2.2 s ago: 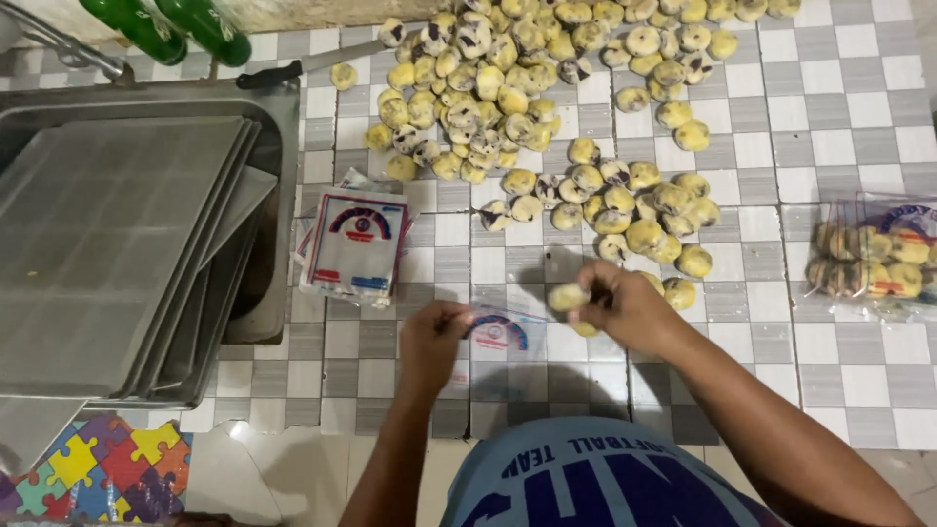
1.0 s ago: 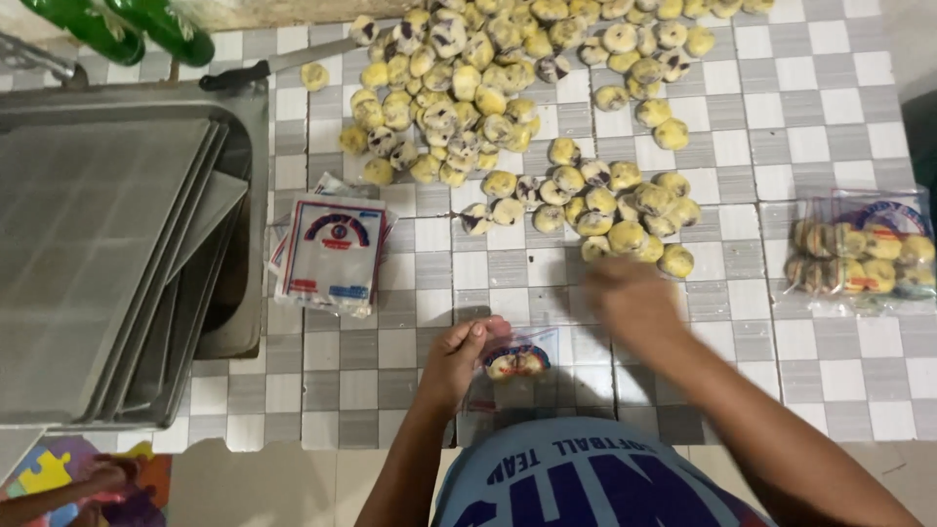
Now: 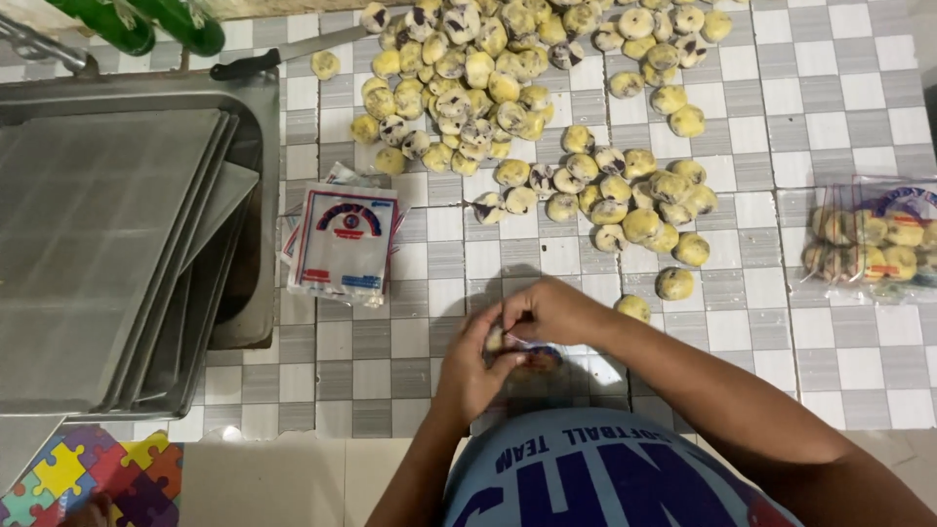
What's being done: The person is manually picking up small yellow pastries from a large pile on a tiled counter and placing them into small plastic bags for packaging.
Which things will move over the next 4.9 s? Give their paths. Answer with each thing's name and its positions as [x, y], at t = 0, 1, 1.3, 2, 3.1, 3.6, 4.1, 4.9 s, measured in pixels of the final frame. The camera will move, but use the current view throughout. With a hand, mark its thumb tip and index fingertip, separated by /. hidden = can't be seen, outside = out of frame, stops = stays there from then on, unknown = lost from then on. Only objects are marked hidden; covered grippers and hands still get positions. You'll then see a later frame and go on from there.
clear printed plastic bag: [533, 366] [515, 320] [533, 325] [565, 369] [640, 395] [571, 421] outside outside
left hand: [521, 361]/[503, 309] [493, 341]/[482, 347] [501, 324]/[481, 282] [543, 356]/[544, 353] [631, 390]/[634, 396] [541, 438]/[543, 452] outside outside
right hand: [507, 342]/[505, 333] [550, 330]/[561, 316] [534, 324]/[538, 346] [554, 415]/[546, 350] [652, 379]/[649, 399] [644, 320]/[633, 285] [549, 466]/[507, 437] outside

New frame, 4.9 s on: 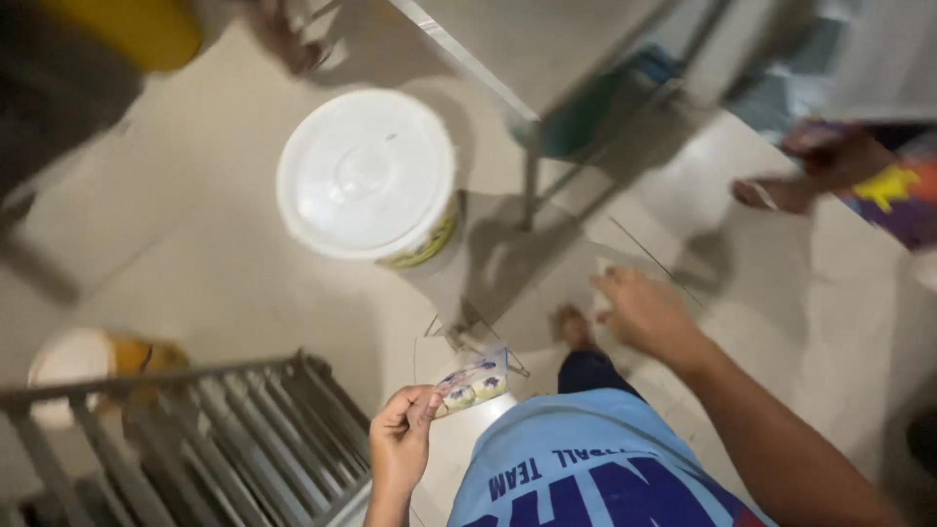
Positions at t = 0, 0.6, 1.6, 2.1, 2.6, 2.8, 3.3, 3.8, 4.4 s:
clear printed plastic bag: [471, 384] [396, 199] [423, 140] [408, 146] [430, 348] outside outside outside outside
broken purple-filled pastry: hidden outside outside outside [375, 248] [389, 455] hidden hidden hidden
small pastry fragment: hidden outside outside [423, 88] [380, 272] [402, 472] outside outside outside
left hand: [434, 397]/[442, 397] [369, 220]/[382, 225] [400, 160]/[397, 150] [386, 170]/[385, 164] [425, 391]/[421, 371] outside outside outside outside
right hand: [596, 319]/[593, 280] outside outside outside [390, 275]/[385, 268] [416, 470]/[404, 466] outside outside outside

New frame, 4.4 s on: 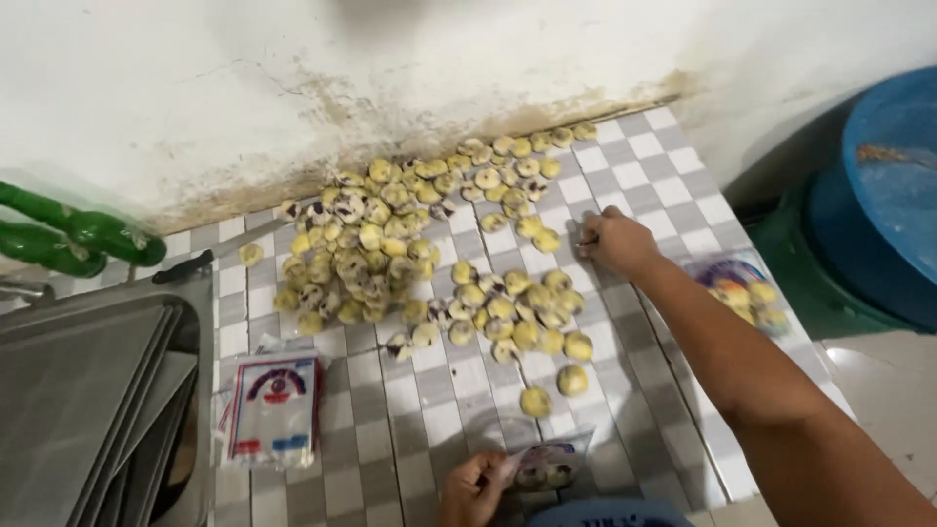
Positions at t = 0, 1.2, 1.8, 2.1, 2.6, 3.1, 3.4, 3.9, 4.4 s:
clear printed plastic bag: [545, 461] [576, 476] [527, 490] [518, 500] [496, 490] [495, 495] [498, 489] [510, 482] [504, 484]
round yellow pastry: [572, 381] [572, 381] [572, 381] [572, 381] [572, 381] [572, 381] [575, 383] [485, 431] [471, 462]
round yellow pastry: hidden [586, 428] [525, 454] [488, 470] [497, 476] hidden hidden hidden hidden
left hand: [507, 455]/[507, 472] [562, 483]/[563, 468] [515, 485]/[516, 473] [500, 476]/[508, 467] [475, 455]/[495, 446] [467, 451]/[485, 439] [466, 457]/[487, 435] [484, 503]/[471, 434] [484, 491]/[459, 422]
right hand: [585, 250]/[589, 241] [592, 437]/[585, 429] [535, 448]/[541, 438] [502, 463]/[512, 455] [550, 414]/[545, 395] [483, 464]/[469, 461] [587, 393]/[576, 367] [489, 442]/[479, 424] [473, 449]/[471, 439]

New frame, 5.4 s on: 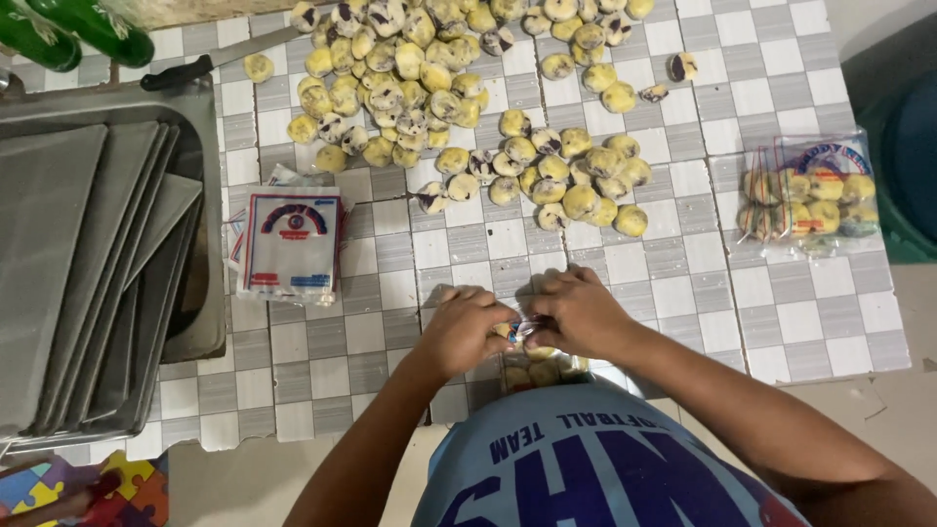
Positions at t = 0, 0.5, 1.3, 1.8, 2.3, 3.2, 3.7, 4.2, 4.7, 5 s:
clear printed plastic bag: [539, 356] [541, 358] [539, 349] [768, 264] [813, 194] [857, 176] [846, 188] stops
clear printed plastic bag: [291, 242] [291, 242] [291, 242] [291, 242] [291, 242] [291, 242] [294, 245] [294, 252] [393, 284] [531, 320]
round yellow pastry: hidden hidden hidden hidden hidden hidden hidden [615, 179] [607, 198] [550, 341]
left hand: [513, 348]/[511, 328] [512, 346]/[516, 293] [517, 314]/[508, 298] [740, 238]/[704, 248] [787, 153]/[769, 160] [627, 198]/[625, 167] [275, 249]/[229, 242] [247, 255]/[244, 260] [362, 292]/[364, 289] [504, 322]/[496, 312]
right hand: [531, 347]/[530, 319] [539, 332]/[539, 290] [548, 321]/[545, 306] [812, 248]/[797, 250] [882, 151]/outside [815, 216]/[837, 153] [613, 231]/[620, 173] [608, 188]/[612, 169] [607, 218]/[613, 187] [560, 353]/[543, 332]

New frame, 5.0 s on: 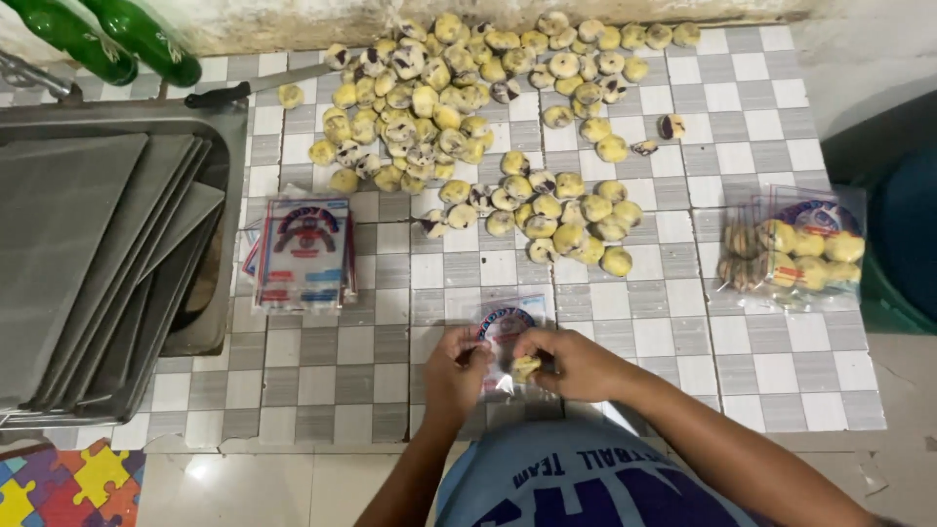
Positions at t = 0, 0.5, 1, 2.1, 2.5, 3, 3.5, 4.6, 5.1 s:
clear printed plastic bag: [511, 346] [518, 360] [526, 366] [525, 357] [523, 358] [522, 361] [521, 371] [510, 366] [514, 366]
round yellow pastry: [526, 366] [545, 348] [540, 315] [544, 331] [542, 330] [543, 331] hidden hidden hidden
round yellow pastry: hidden hidden [626, 212] [620, 209] [615, 215] [531, 292] [511, 327] [480, 374] [492, 368]
left hand: [485, 346]/[479, 336] [505, 323]/[503, 316] [522, 334]/[522, 326] [504, 319]/[519, 318] [506, 319]/[517, 317] [497, 314]/[515, 314] [500, 320]/[512, 311] [491, 324]/[498, 299] [512, 393]/[474, 320]
right hand: [535, 378]/[520, 357] [550, 368]/[533, 339] [546, 326]/[539, 314] [599, 230]/[623, 204] [590, 237]/[611, 218] [536, 313]/[532, 295] [519, 341]/[513, 334] [521, 313]/[514, 299] [536, 341]/[524, 337]

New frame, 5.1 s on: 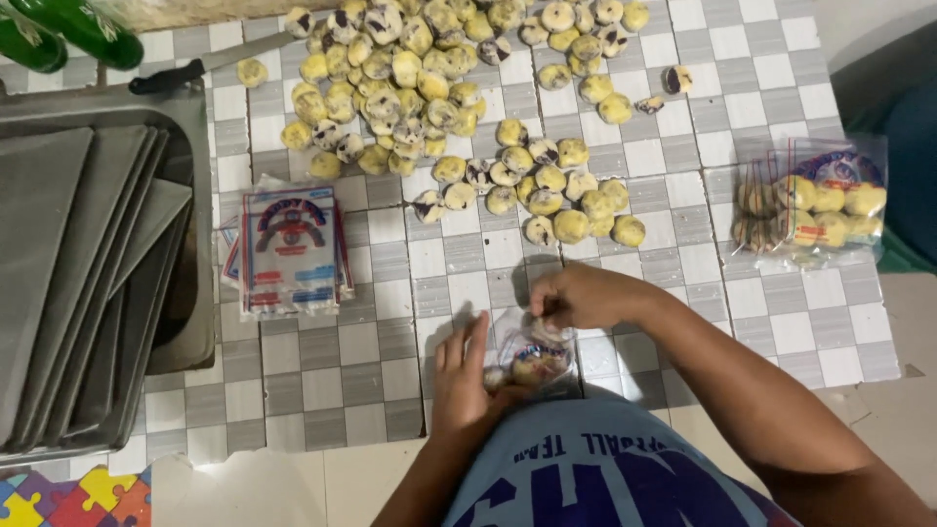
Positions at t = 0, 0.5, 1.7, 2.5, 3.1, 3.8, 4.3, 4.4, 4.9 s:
clear printed plastic bag: [530, 354] [537, 345] [491, 290] [531, 297] [536, 304] [536, 335] stops
round yellow pastry: [511, 363] [522, 354] [496, 327] [523, 319] [512, 340] hidden hidden hidden hidden
pale purple-filled pastry: [547, 303] [566, 309] [671, 283] stops
left hand: [533, 386]/[484, 310] [516, 322]/[516, 317] [446, 275]/[447, 255] [513, 297]/[501, 284] [507, 315]/[506, 318] [519, 331]/[510, 336] [510, 335]/[503, 343] stops
right hand: [551, 327]/[538, 323] [575, 307]/[567, 257] [514, 285]/[515, 236] [540, 327]/[536, 307] [550, 338]/[530, 288] [551, 318]/[547, 324] [697, 392]/[670, 335] [730, 395]/[701, 342] [731, 317]/[707, 304]

